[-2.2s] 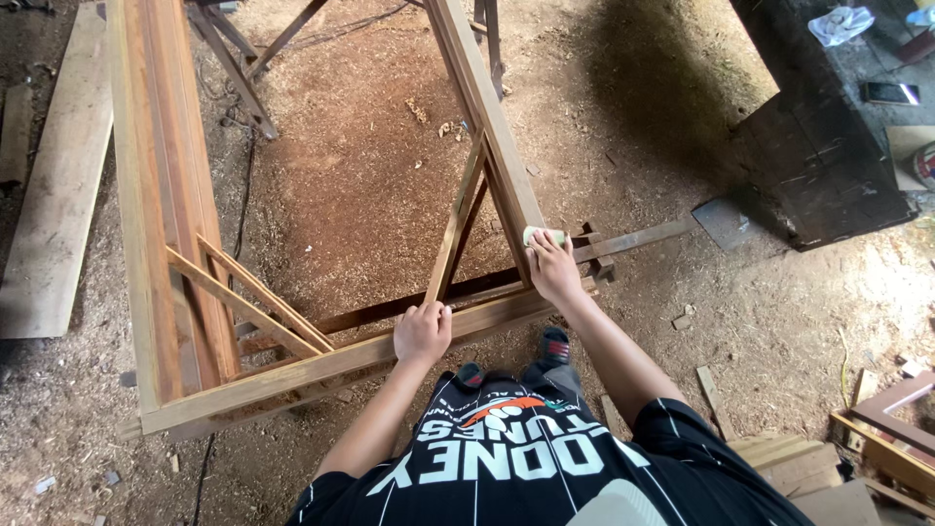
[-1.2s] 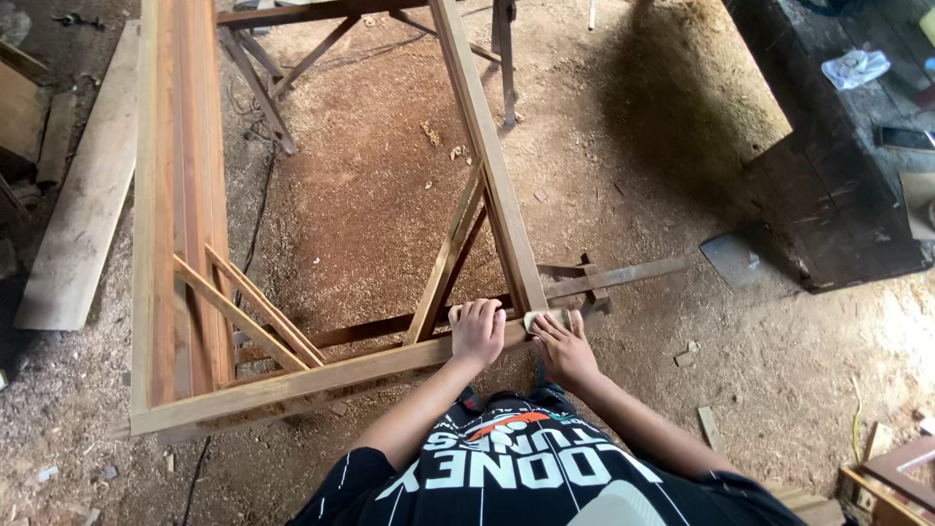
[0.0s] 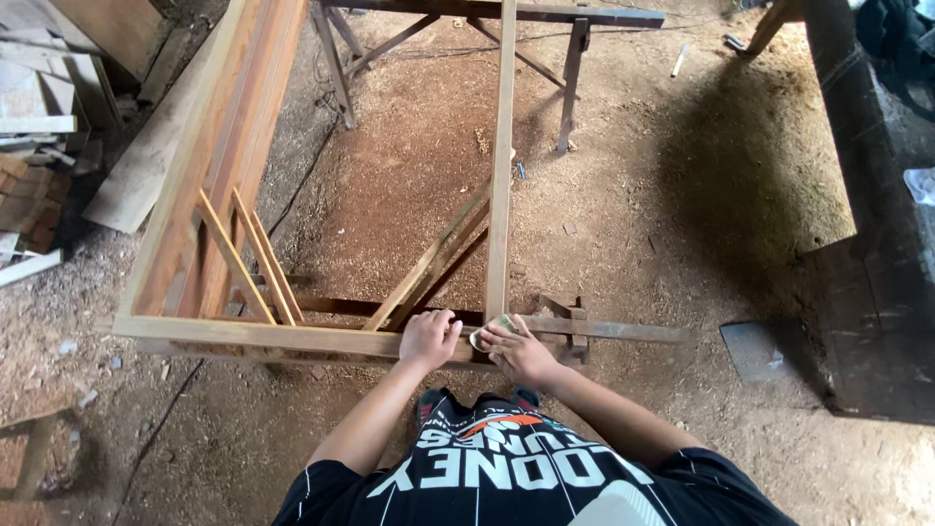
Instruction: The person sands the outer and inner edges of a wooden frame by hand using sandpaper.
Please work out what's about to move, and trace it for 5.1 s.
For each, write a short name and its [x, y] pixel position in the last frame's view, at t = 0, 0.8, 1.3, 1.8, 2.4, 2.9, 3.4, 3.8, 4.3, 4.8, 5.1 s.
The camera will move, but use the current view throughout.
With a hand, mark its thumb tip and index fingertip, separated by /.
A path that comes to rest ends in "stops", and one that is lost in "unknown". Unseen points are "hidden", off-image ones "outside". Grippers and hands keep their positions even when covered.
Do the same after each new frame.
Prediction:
folded pale green sandpaper: [491, 332] [482, 324] [485, 327] [481, 294] [485, 297] [498, 277] [502, 274] [498, 265] [499, 248] [499, 228] [495, 256]
left hand: [460, 322]/[451, 323] [456, 319]/[449, 318] [455, 330]/[450, 334] [454, 331]/[450, 336] [444, 318]/[446, 321] [501, 303]/[481, 290] [494, 301]/[476, 294] [496, 295]/[477, 290] [498, 291]/[474, 284] [480, 299]/[469, 290] [487, 288]/[474, 278]
right hand: [489, 351]/[480, 335] [493, 326]/[483, 311] [488, 354]/[487, 348] [495, 320]/[480, 297] [499, 326]/[490, 317] [515, 309]/[489, 306] [518, 288]/[500, 284] [517, 288]/[491, 278] [519, 260]/[493, 261] [524, 249]/[498, 248] [528, 260]/[500, 268]

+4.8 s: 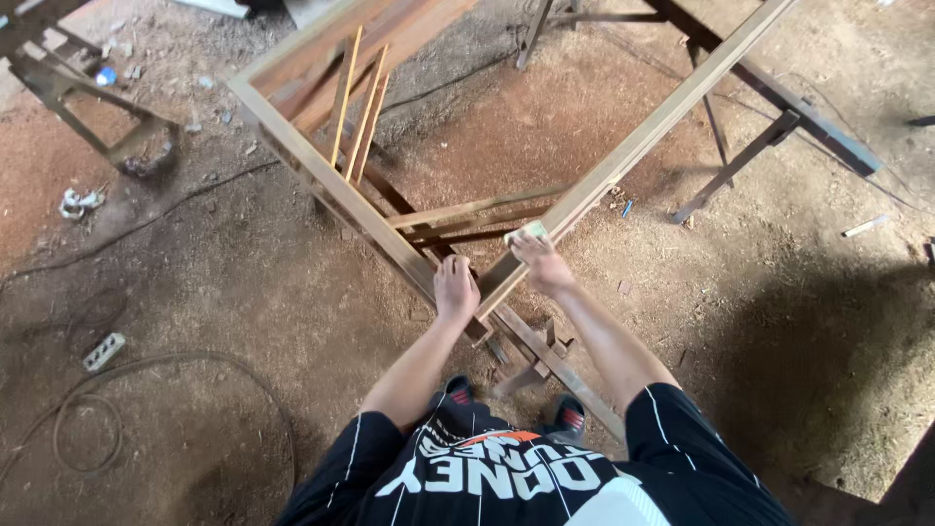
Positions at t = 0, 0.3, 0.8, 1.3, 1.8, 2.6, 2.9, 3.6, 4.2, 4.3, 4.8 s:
folded pale green sandpaper: [527, 234] [507, 253] [549, 233] [554, 227] [542, 244] [597, 190] [577, 199] [598, 182] [599, 177] [585, 191] [591, 197]
left hand: [469, 277]/[466, 263] [481, 273]/[477, 256] [494, 267]/[488, 255] [491, 256]/[488, 251] [494, 262]/[492, 261] [505, 246]/[497, 243] [490, 235]/[484, 241] [498, 238]/[489, 237] [496, 235]/[488, 236] [496, 237]/[487, 235] [504, 251]/[495, 248]
right hand: [533, 266]/[514, 249] [529, 277]/[504, 266] [545, 252]/[534, 247] [550, 253]/[536, 245] [544, 250]/[526, 248] [600, 206]/[585, 211] [581, 212]/[569, 217] [604, 192]/[587, 200] [608, 188]/[587, 188] [595, 201]/[576, 208] [592, 203]/[585, 215]

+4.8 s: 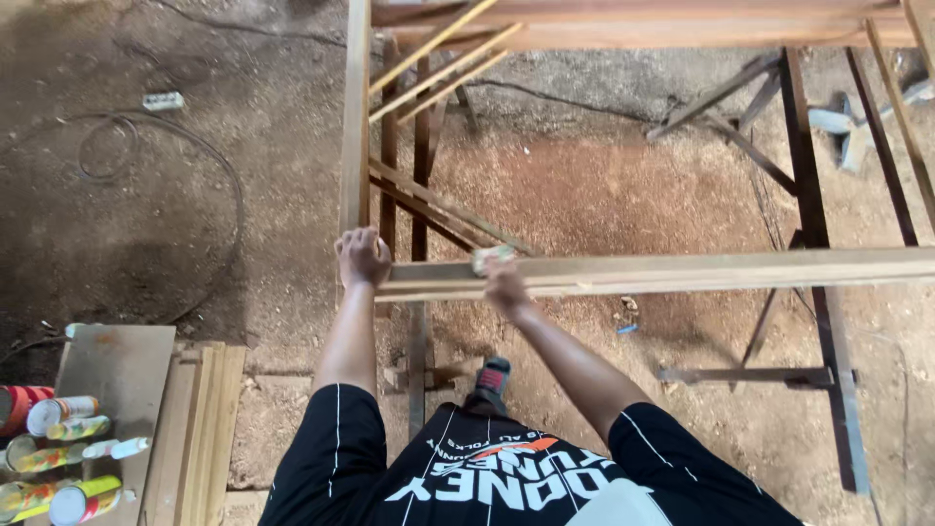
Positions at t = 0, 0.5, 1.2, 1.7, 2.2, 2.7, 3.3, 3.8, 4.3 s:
folded pale green sandpaper: [494, 259] [528, 264] [489, 261] [537, 248] [558, 249] [574, 247] [598, 251] [604, 254] [641, 255]
left hand: [381, 242]/[377, 234] [377, 243]/[374, 234] [441, 232]/[438, 226] [448, 225]/[444, 232] [447, 228]/[444, 233] [442, 230]/[442, 236] [442, 228]/[442, 232] [440, 227]/[436, 228] [477, 235]/[478, 228]
right hand: [489, 263]/[477, 270] [544, 276]/[534, 270] [499, 273]/[489, 262] [520, 275]/[505, 260] [545, 267]/[526, 253] [547, 260]/[543, 260] [576, 255]/[578, 267] [580, 261]/[579, 251] [617, 262]/[609, 247]

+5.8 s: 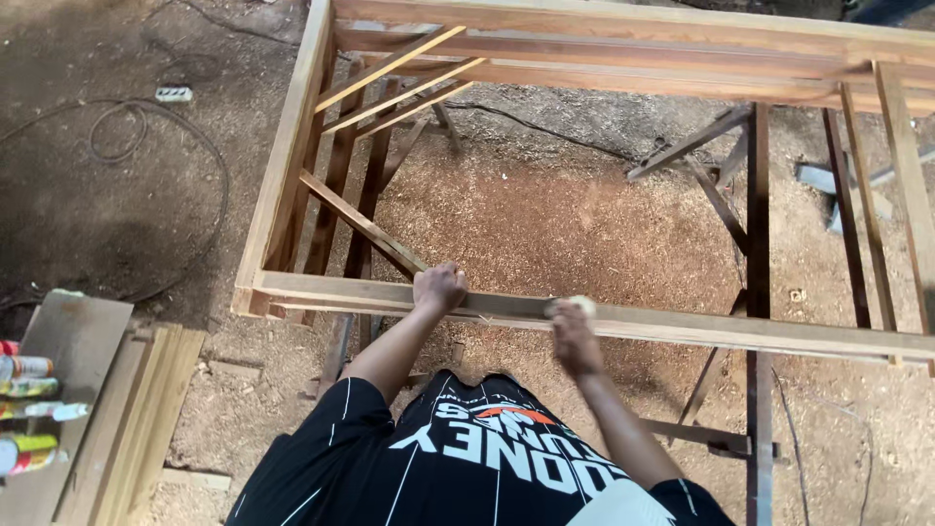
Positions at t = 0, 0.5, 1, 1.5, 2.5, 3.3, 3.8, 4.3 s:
folded pale green sandpaper: [576, 307] [585, 314] [558, 304] [531, 297] [611, 308] [667, 306] [653, 316] [640, 309]
left hand: [457, 276]/[451, 283] [462, 274]/[459, 281] [449, 269]/[440, 276] [436, 269]/[429, 280] [435, 266]/[428, 274] [595, 292]/[577, 290] [599, 290]/[580, 296] [603, 290]/[582, 296]
right hand: [565, 318]/[573, 310] [569, 327]/[570, 318] [542, 320]/[541, 316] [514, 308]/[511, 303] [595, 314]/[591, 307] [659, 321]/[646, 311] [654, 330]/[645, 314] [651, 325]/[647, 306]

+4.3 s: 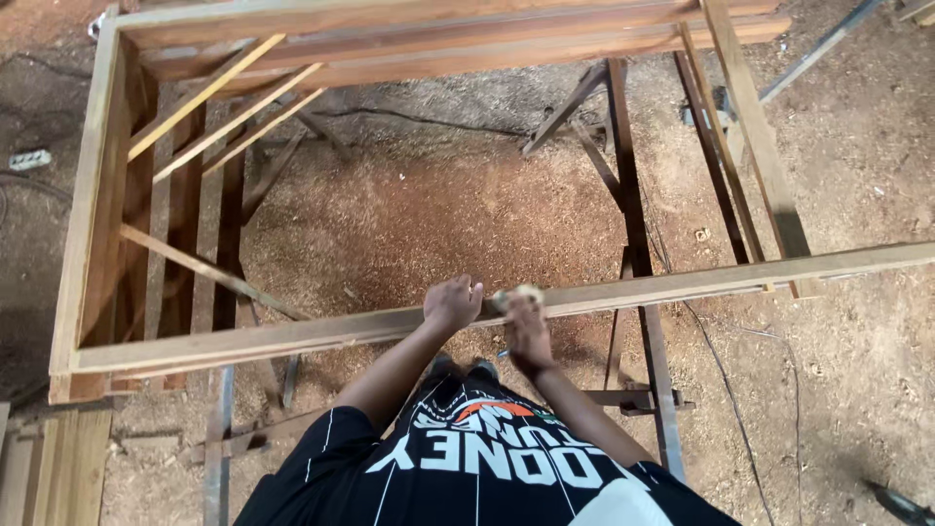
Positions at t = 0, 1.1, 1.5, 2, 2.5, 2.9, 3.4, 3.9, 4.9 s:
folded pale green sandpaper: [522, 297] [526, 293] [560, 283] [588, 278] [601, 274] [638, 273] [648, 272] [654, 268] [663, 274]
left hand: [480, 286]/[465, 296] [464, 302]/[447, 296] [461, 303]/[445, 301] [471, 300]/[453, 291] [482, 294]/[458, 293] [494, 288]/[469, 285] [517, 272]/[499, 273] [518, 269]/[500, 280] [515, 271]/[501, 283]
right hand: [535, 310]/[527, 293] [516, 298]/[512, 292] [549, 285]/[548, 278] [567, 289]/[574, 288] [585, 278]/[578, 273] [621, 278]/[610, 273] [629, 287]/[617, 279] [639, 282]/[629, 275] [661, 284]/[645, 272]

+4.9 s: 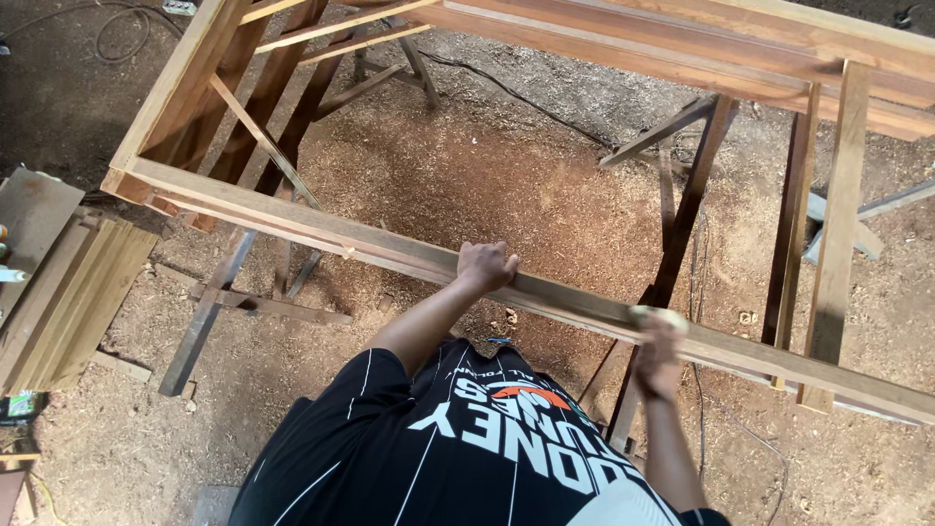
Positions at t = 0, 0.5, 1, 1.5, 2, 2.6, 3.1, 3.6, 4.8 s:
folded pale green sandpaper: [660, 319] [659, 320] [631, 298] [652, 307] [686, 313] [670, 301] [695, 341] [669, 311] [658, 317]
left hand: [516, 255]/[500, 262] [512, 255]/[498, 264] [518, 269]/[495, 252] [513, 280]/[490, 264] [506, 306]/[497, 251] [502, 302]/[503, 246] [533, 327]/[538, 264] [531, 339]/[532, 266] [505, 348]/[519, 288]
right hand: [653, 327]/[644, 309] [646, 335]/[649, 318] [622, 312]/[632, 303] [634, 301]/[637, 293] [673, 299]/[670, 301] [652, 302]/[642, 296] [698, 352]/[690, 339] [663, 316]/[649, 312] [636, 319]/[635, 313]

